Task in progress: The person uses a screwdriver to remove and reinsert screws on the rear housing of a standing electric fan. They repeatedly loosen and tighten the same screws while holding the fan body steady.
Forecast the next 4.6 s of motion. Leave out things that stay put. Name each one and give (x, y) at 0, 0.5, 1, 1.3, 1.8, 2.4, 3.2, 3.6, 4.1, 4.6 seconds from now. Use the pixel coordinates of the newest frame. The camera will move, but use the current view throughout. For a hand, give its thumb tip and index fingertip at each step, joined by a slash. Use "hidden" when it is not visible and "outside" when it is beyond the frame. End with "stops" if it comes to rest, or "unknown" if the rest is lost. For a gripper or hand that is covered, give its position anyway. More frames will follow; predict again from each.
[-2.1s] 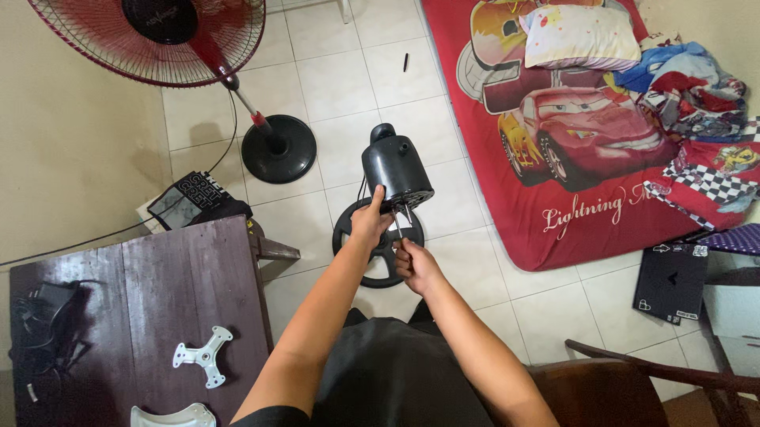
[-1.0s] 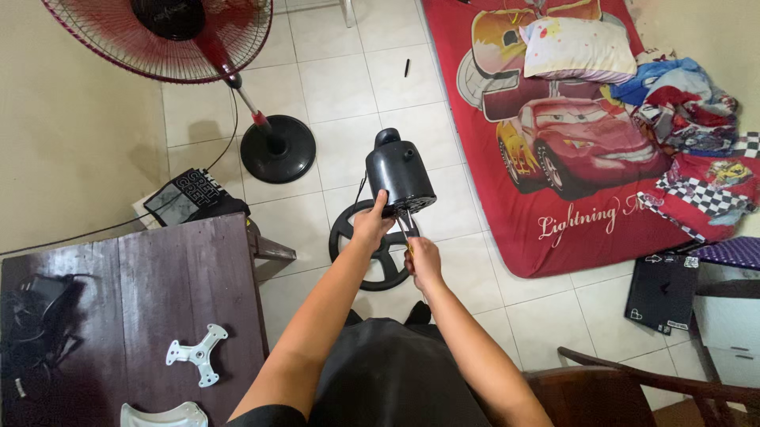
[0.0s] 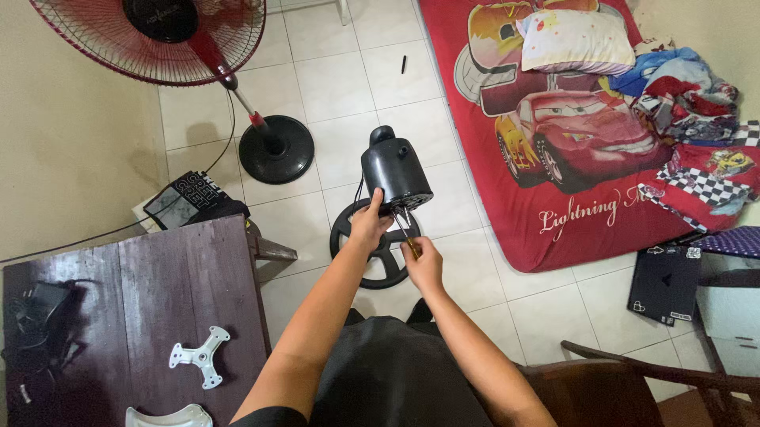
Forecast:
left hand: (377, 191)/(385, 205) (381, 184)/(388, 200) (385, 190)/(386, 163) (395, 203)/(390, 169) (397, 202)/(391, 170) (395, 203)/(390, 172) (393, 203)/(389, 172) stops

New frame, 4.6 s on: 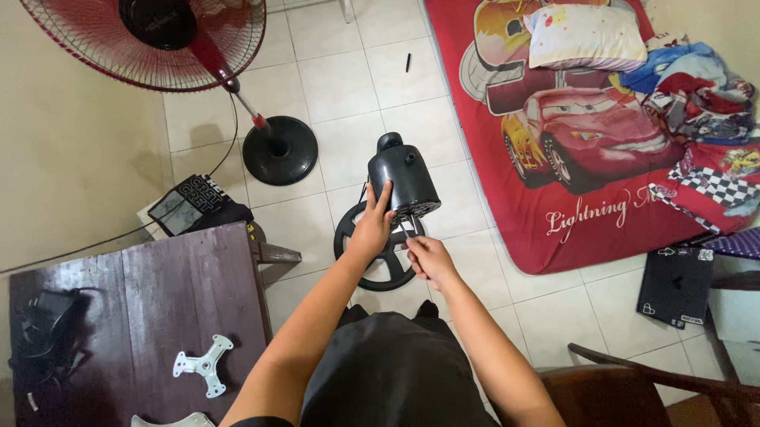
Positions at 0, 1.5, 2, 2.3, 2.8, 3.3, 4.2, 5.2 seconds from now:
yellow-and-black handled screwdriver: (407, 238) (423, 246) (423, 247) (420, 242) (427, 243) (431, 244) (313, 370) outside
left hand: (392, 212)/(388, 182) (396, 219)/(384, 184) (396, 219)/(384, 184) (397, 227)/(388, 187) (395, 225)/(388, 189) (397, 226)/(388, 193) (311, 412)/(298, 403) outside
right hand: (410, 243)/(405, 251) (419, 251)/(418, 231) (419, 252)/(418, 232) (421, 250)/(419, 233) (423, 244)/(418, 235) (427, 247)/(424, 234) (321, 375)/(314, 367) outside

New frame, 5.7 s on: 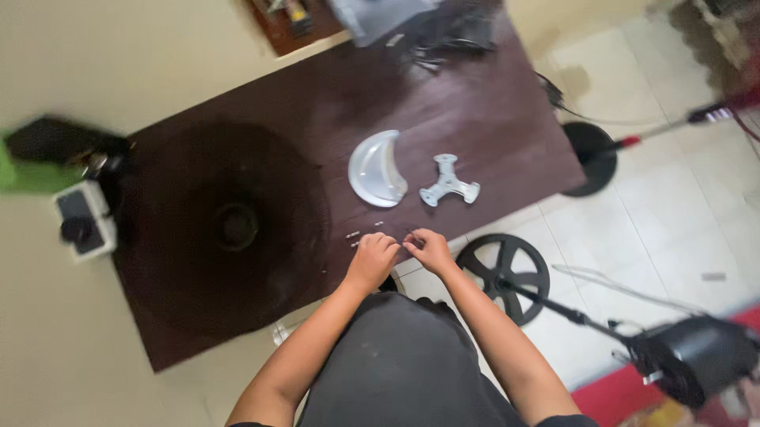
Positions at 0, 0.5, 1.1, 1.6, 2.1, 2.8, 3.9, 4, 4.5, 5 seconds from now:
yellow-and-black handled screwdriver: (417, 242) (526, 303) (609, 402) (603, 402) (639, 418) (648, 417) (651, 385) (652, 383) (654, 374) (653, 373)
small silver screw: hidden hidden hidden (613, 359) (623, 368) (641, 374) (647, 354) (649, 354) hidden hidden
left hand: (396, 257)/(399, 247) (515, 312)/(514, 305) (588, 381)/(588, 376) (611, 348)/(611, 349) (630, 358)/(628, 365) (645, 365)/(644, 372) (653, 354)/(643, 336) (658, 354)/(650, 345) (652, 340)/(652, 338) (653, 340)/(653, 337)
right hand: (407, 246)/(409, 242) (511, 305)/(509, 305) (597, 399)/(594, 391) (589, 406)/(599, 395) (624, 419)/(644, 406) (636, 419)/(655, 407) (638, 382)/(657, 379) (640, 378)/(660, 377) (645, 369)/(665, 371) (646, 369)/(666, 370)

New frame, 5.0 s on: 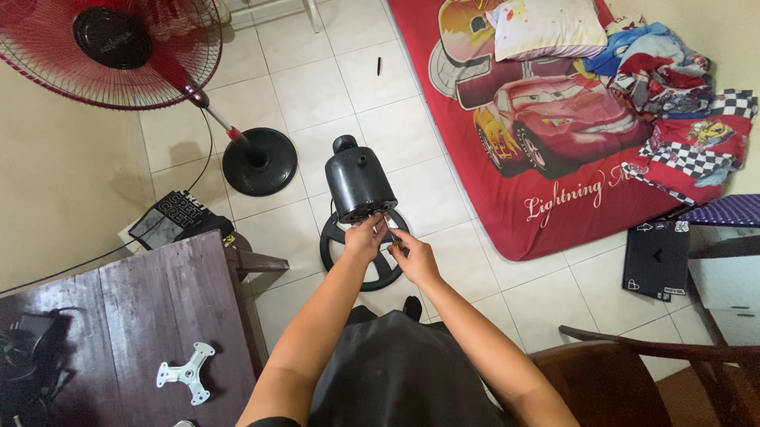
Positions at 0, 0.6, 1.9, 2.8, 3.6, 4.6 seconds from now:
right hand: (390, 247)/(393, 229) (392, 243)/(393, 236) (403, 241)/(399, 246) (397, 248)/(402, 246) (404, 239)/(401, 243) (399, 250)/(402, 250)

